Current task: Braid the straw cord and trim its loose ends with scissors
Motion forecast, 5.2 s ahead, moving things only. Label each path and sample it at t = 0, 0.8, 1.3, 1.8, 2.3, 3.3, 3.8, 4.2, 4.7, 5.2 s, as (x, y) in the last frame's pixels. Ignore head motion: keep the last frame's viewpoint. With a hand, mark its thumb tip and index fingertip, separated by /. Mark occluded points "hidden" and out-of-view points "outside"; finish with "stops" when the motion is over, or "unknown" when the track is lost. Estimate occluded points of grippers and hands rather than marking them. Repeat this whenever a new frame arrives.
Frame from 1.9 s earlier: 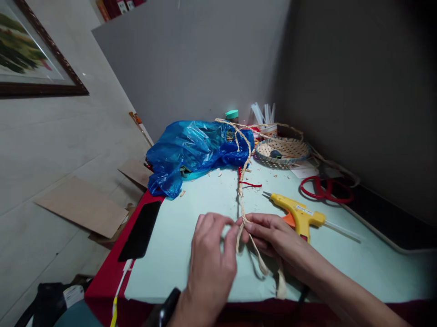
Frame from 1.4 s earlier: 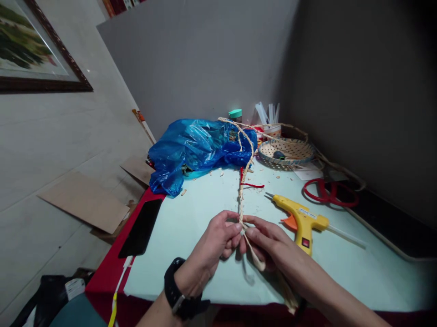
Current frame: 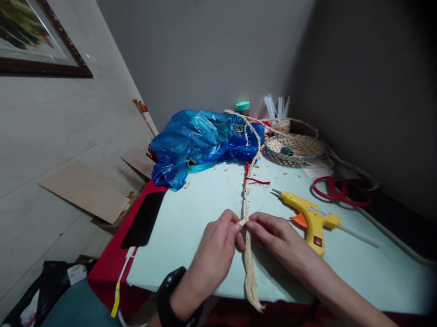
left hand: (240, 221)/(243, 231) (246, 222)/(250, 223) (258, 222)/(257, 226) (255, 228)/(252, 239) (258, 228)/(253, 233) (245, 237)/(252, 251) (260, 255)/(259, 264) (265, 226)/(260, 229) (260, 230)/(262, 249) (257, 235)/(261, 233)
right hand: (247, 220)/(250, 237) (251, 223)/(247, 235) (255, 227)/(253, 239) (268, 244)/(265, 255) (259, 262)/(246, 243) (252, 226)/(254, 248) (258, 225)/(260, 249) (258, 234)/(248, 245) (270, 248)/(269, 259) (261, 246)/(257, 245)

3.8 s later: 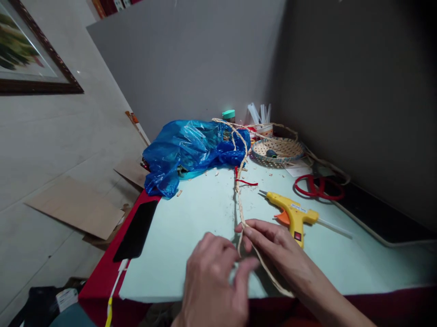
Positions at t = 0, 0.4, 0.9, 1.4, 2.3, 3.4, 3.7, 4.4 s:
left hand: (244, 253)/(245, 262) (248, 225)/(245, 229) (245, 230)/(247, 248) (242, 235)/(246, 233) (234, 258)/(243, 244) (241, 241)/(239, 252) stops
right hand: (242, 225)/(245, 248) (242, 233)/(235, 245) (253, 246)/(254, 257) (244, 244)/(242, 244) (237, 233)/(238, 243) (250, 250)/(251, 263) (254, 271)/(245, 268) (237, 241)/(242, 260)

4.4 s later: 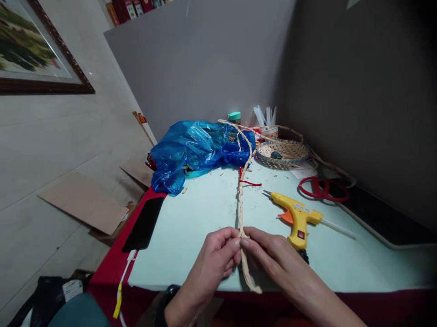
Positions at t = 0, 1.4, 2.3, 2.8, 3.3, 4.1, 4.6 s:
braided straw cord: (241, 185) (245, 184) (241, 186) (241, 186) (243, 184) (251, 175) (254, 160)
left hand: (246, 236)/(244, 248) (255, 238)/(252, 237) (246, 240)/(248, 243) (247, 242)/(238, 236) (237, 250)/(243, 256) (255, 237)/(272, 234) (232, 121)/(236, 126)
right hand: (241, 236)/(246, 255) (255, 241)/(243, 249) (251, 276)/(240, 261) (239, 243)/(235, 246) (247, 241)/(241, 249) (261, 225)/(252, 233) (252, 179)/(257, 195)

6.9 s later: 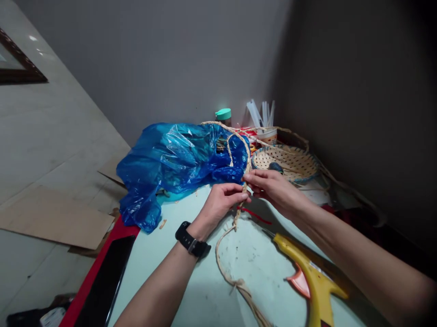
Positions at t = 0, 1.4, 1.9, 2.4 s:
braided straw cord: (244, 189) (256, 163) (253, 165) (251, 174)
left hand: (253, 195)/(252, 196) (248, 202)/(251, 209) (248, 206)/(249, 212) (245, 213)/(243, 198)

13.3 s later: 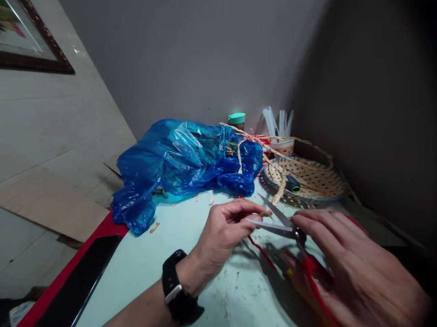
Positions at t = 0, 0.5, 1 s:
red-handled scissors: (300, 238) (297, 233) (295, 229)

